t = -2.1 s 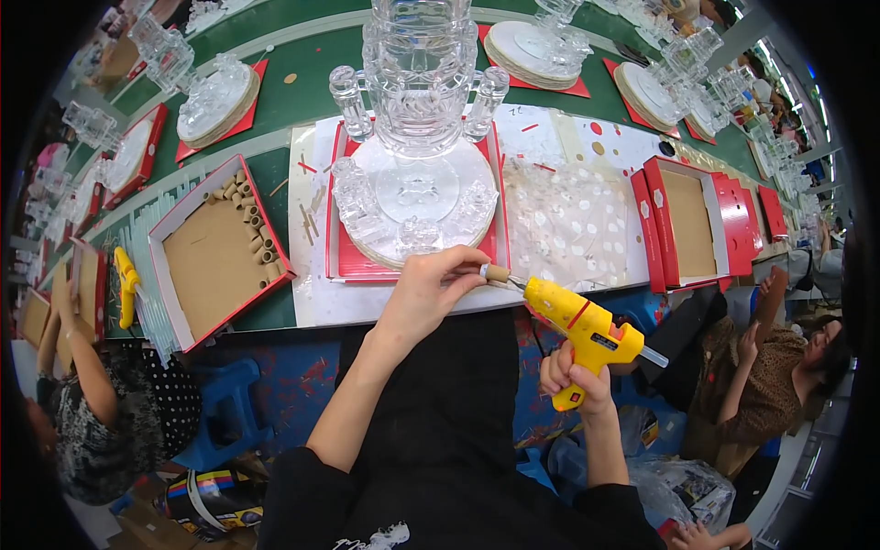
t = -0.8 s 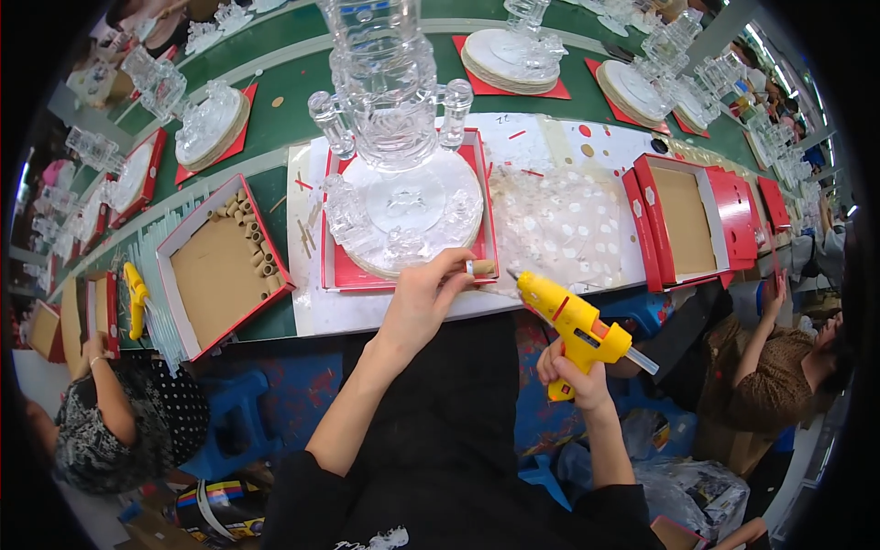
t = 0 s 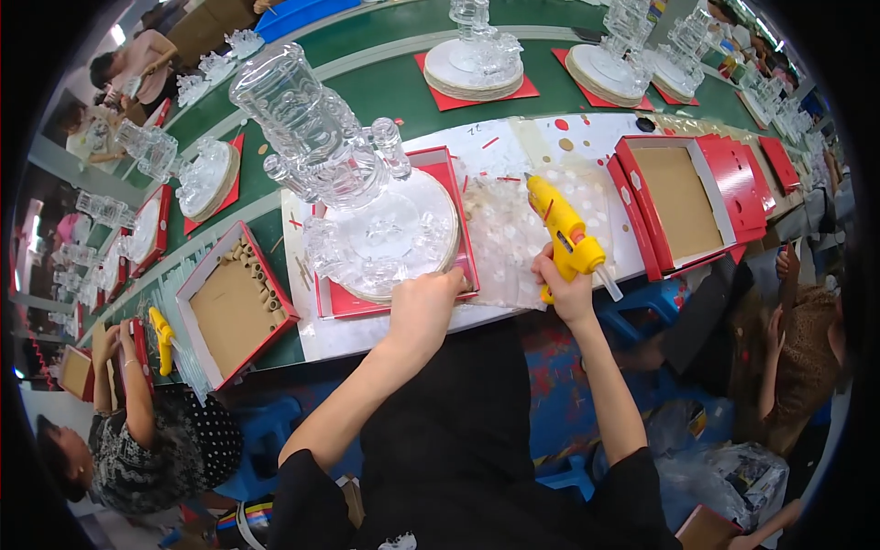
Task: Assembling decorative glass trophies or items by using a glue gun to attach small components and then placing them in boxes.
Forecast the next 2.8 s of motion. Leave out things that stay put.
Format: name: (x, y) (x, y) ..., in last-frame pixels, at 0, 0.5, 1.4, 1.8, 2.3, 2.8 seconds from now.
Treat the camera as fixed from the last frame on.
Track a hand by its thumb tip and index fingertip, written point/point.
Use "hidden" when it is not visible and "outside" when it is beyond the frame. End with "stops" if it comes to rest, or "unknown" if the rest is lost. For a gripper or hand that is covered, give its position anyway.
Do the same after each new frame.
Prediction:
yellow glue gun: (567, 234) (576, 234) (577, 219) (569, 228) (554, 225) (615, 337)
clear glass figure in red box base: (369, 199) (369, 199) (375, 177) (305, 100) (299, 112) (292, 108)
left hand: (459, 287)/(449, 290) (464, 294)/(458, 289) (341, 85)/(327, 61) (284, 70)/(269, 45) (290, 81)/(260, 59) (510, 207)/(526, 190)
right hand: (542, 259)/(546, 257) (546, 256)/(549, 256) (553, 245)/(557, 241) (543, 250)/(547, 247) (534, 252)/(536, 249) (575, 345)/(595, 316)

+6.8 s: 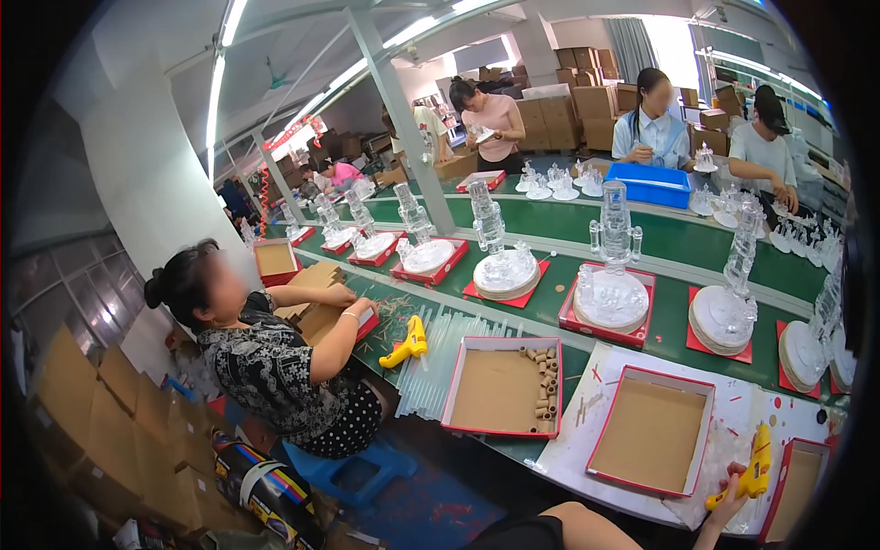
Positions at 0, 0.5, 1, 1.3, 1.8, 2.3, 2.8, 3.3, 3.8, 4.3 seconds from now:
yellow glue gun: (755, 467) (757, 468) (764, 468) (751, 468) (751, 473) (762, 464) (762, 467) (761, 462) (685, 453) (648, 442)
right hand: (736, 475)/(740, 466) (737, 476)/(741, 466) (739, 478)/(744, 470) (728, 476)/(739, 464) (729, 481)/(733, 477) (740, 474)/(745, 466) (740, 476)/(745, 467) (739, 474)/(742, 468) (675, 483)/(681, 462) (650, 467)/(661, 455)

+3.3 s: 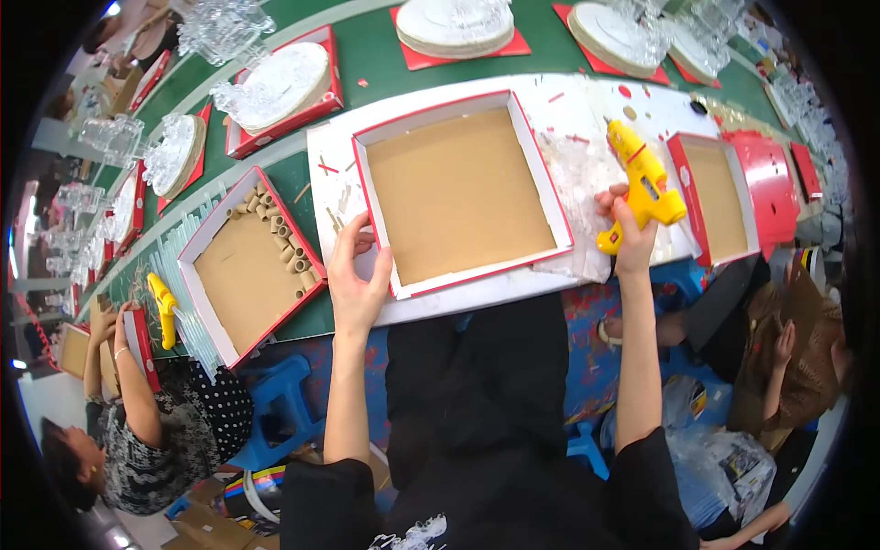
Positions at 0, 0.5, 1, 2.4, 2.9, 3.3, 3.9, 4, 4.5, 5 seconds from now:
yellow glue gun: (643, 179) (504, 212) (442, 214) (560, 216) (563, 217) (537, 283) (533, 299) (527, 309) (514, 297) (610, 305)
red cardboard box tray: (461, 192) (466, 207) (472, 202) (499, 224) stops
left hand: (386, 249)/(368, 214) (396, 257)/(380, 222) (398, 248)/(386, 220) (404, 255)/(403, 235) (399, 252)/(398, 236) (396, 249)/(395, 235) stops
right hand: (617, 199)/(616, 189) (523, 254)/(513, 222) (477, 239)/(481, 217) (590, 243)/(594, 218) (590, 247)/(594, 220) (572, 301)/(569, 271) (560, 323)/(557, 287) (544, 337)/(540, 307) (522, 330)/(524, 310) (610, 339)/(607, 315)

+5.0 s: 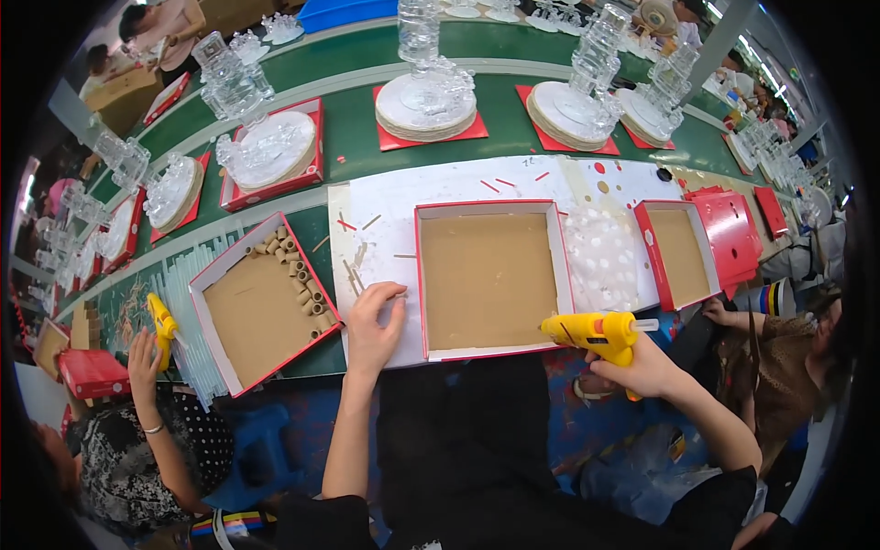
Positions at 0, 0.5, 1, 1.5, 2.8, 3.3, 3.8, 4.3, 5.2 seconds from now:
yellow glue gun: (595, 334) (597, 332) (608, 283) (605, 246) stops
red cardboard box tray: (492, 276) (492, 276) (492, 276) (492, 276) (492, 276) (492, 276) (492, 276) (492, 276) (476, 297)
clear glass figure on round white base: (425, 81) (425, 81) (425, 81) (425, 81) (479, 240) (480, 244) (467, 274) (478, 277) (486, 268)
left hand: (400, 302)/(401, 290) (399, 302)/(399, 290) (394, 299)/(395, 290) (418, 120)/(393, 96) (378, 202)/(378, 166) (403, 219)/(397, 201) (391, 256)/(398, 251) (458, 256)/(464, 240) (437, 399)/(440, 366)
right hand: (595, 368)/(590, 349) (596, 365)/(595, 347) (611, 298)/(600, 281) (621, 262)/(620, 269) (609, 264)/(608, 270) (609, 259)/(607, 263) (623, 269)/(617, 280) (486, 259)/(479, 247) (549, 337)/(554, 315)

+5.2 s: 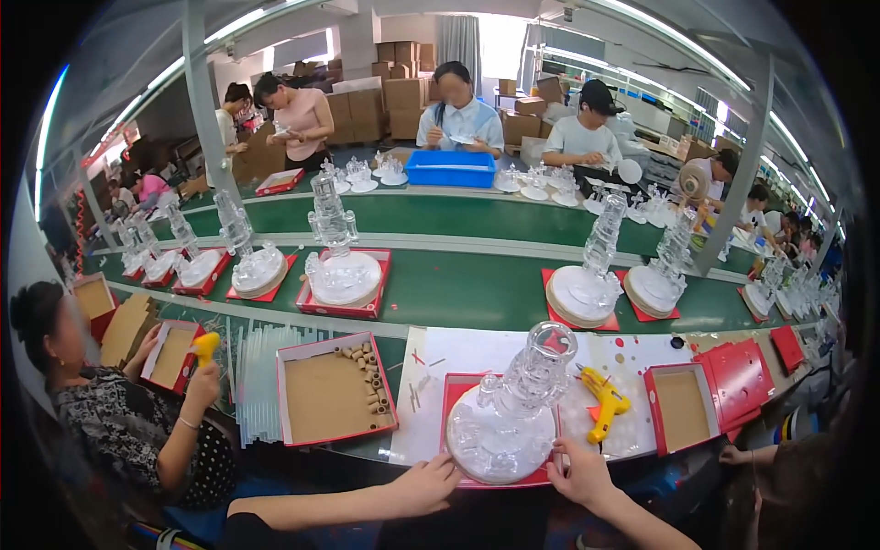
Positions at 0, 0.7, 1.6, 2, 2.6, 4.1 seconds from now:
yellow glue gun: (605, 399) (604, 393) (604, 403) (604, 403) (604, 403) (624, 464)
red cardboard box tray: (500, 432) (503, 430) (490, 476) (467, 468) (489, 408) (489, 408)
clear glass figure on round white base: (512, 410) (513, 408) (541, 507) (510, 451) (496, 373) (496, 373)
left hand: (450, 503)/(459, 477) (462, 509)/(465, 480) (452, 425)/(478, 424) (411, 451)/(451, 442) (377, 415)/(375, 399) (369, 407)/(368, 398)
right hand: (551, 467)/(558, 451) (578, 426)/(583, 416) (580, 545)/(589, 476) (591, 422)/(618, 347) (562, 376)/(582, 346) (608, 505)/(602, 471)

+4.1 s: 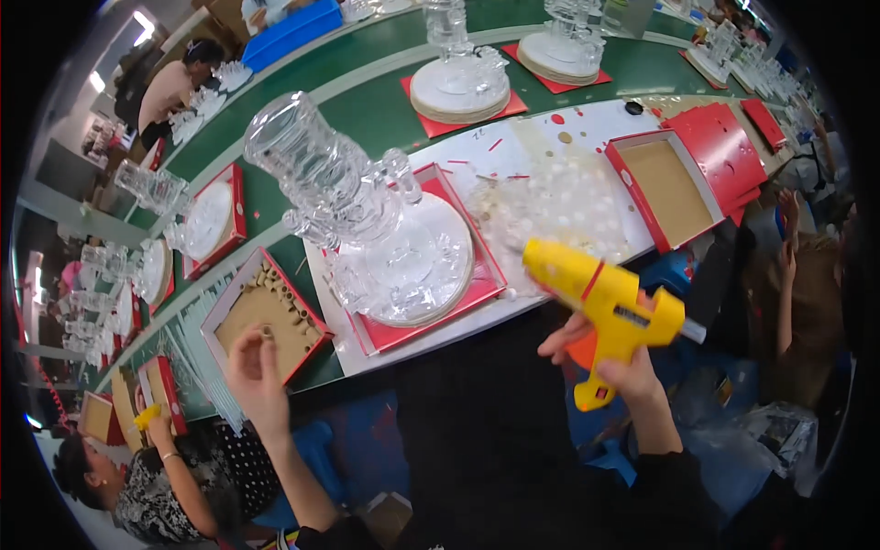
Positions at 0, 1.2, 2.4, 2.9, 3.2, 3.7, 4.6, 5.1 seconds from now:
yellow glue gun: (609, 305) (590, 394) (596, 387) (593, 387) (594, 386) (594, 386) (604, 304) (599, 220)
small cardboard tube: hidden (449, 375) (453, 379) (454, 380) (455, 380) (455, 378) (432, 361) (455, 348)
left hand: (278, 341)/(273, 331) (441, 382)/(442, 355) (448, 387)/(447, 365) (452, 386)/(444, 370) (452, 386)/(444, 375) (452, 386)/(438, 372) (428, 375)/(425, 345) (461, 360)/(459, 333)
right hand: (600, 373)/(581, 321) (583, 439)/(567, 421) (590, 436)/(578, 420) (591, 432)/(576, 415) (591, 432)/(578, 414) (589, 429)/(578, 417) (596, 337)/(577, 308) (603, 232)/(617, 225)

